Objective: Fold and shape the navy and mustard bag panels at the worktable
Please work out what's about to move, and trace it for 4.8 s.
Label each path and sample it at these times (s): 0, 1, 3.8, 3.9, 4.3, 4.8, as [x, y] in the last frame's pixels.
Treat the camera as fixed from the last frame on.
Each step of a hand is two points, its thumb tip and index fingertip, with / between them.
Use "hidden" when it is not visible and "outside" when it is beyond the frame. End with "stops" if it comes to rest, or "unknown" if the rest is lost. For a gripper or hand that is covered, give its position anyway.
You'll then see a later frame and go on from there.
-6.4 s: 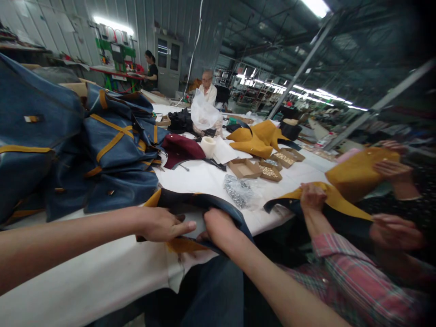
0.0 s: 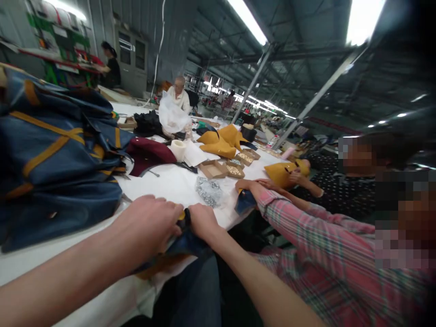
navy and mustard leather bag panel: [174, 247] [158, 238] [168, 238] [167, 237] [173, 237] [170, 239]
left hand: [177, 224]/[178, 205] [172, 216]/[172, 210] [177, 211]/[172, 208] stops
right hand: [192, 213]/[191, 214] [206, 180]/[208, 179] [175, 224]/[174, 228] [177, 222]/[175, 227] [185, 212]/[183, 216] [185, 211]/[182, 218]

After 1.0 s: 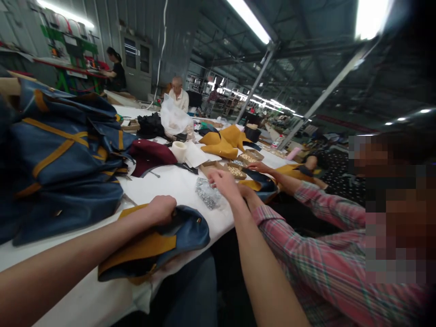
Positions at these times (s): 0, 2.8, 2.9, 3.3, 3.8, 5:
navy and mustard leather bag panel: [157, 242] [166, 241] [166, 241] [172, 241] [168, 243] [166, 245]
right hand: [205, 184]/[207, 183] [174, 228]/[173, 232] [175, 226]/[174, 231] [183, 216]/[182, 219] [183, 215]/[180, 222] [180, 213]/[176, 214]

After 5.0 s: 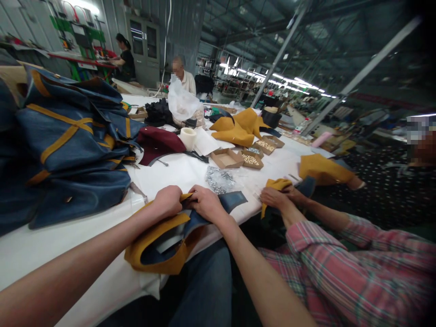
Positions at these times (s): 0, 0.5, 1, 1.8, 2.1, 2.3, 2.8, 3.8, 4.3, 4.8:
left hand: [176, 205]/[178, 204] [182, 206]/[180, 202] [181, 205]/[180, 203] [186, 204]/[182, 203] [186, 204]/[182, 203] [183, 204]/[187, 196] [181, 204]/[182, 201] stops

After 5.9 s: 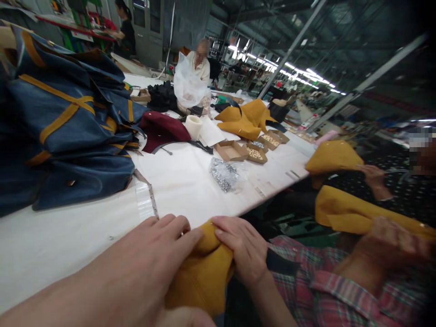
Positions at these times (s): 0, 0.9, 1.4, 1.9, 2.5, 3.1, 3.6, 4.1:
navy and mustard leather bag panel: [201, 271] [201, 259] [191, 230] [184, 218] [181, 208] hidden hidden [170, 212]
left hand: [196, 320]/[201, 253] [179, 238]/[181, 244] [153, 229]/[163, 224] [163, 213]/[159, 215] [203, 151]/[199, 153] [216, 145]/[216, 137] [214, 122]/[223, 111] [113, 170]/[120, 166]
right hand: [226, 239]/[216, 234] [216, 214]/[211, 210] [208, 205]/[198, 196] [207, 202]/[200, 191] [188, 194]/[190, 198] [243, 177]/[239, 180] unknown

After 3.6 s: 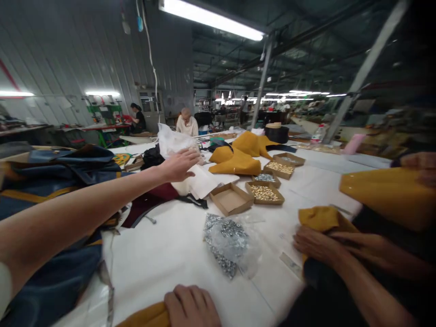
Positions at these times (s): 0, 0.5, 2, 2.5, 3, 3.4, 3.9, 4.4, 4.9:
navy and mustard leather bag panel: hidden outside outside [161, 308] outside outside outside outside outside
left hand: [192, 176]/[199, 163] [51, 285]/[67, 272] [137, 224]/[137, 216] [136, 221]/[133, 218] [135, 243]/[142, 246] [161, 318]/[170, 310] outside outside outside

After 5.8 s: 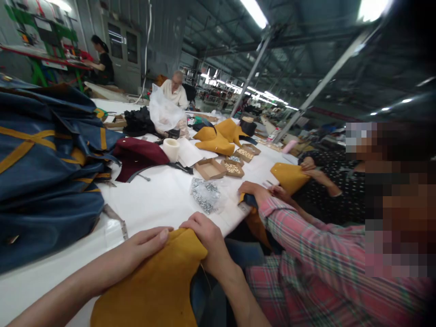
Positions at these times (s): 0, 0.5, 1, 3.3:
navy and mustard leather bag panel: [160, 282] [166, 254] [177, 258] [177, 279]
left hand: [169, 236]/[178, 231] [154, 233]/[149, 230] [171, 244]/[193, 237] [176, 237]/[199, 234]
right hand: [189, 235]/[180, 229] [192, 224]/[186, 216] [190, 215]/[187, 210] unknown

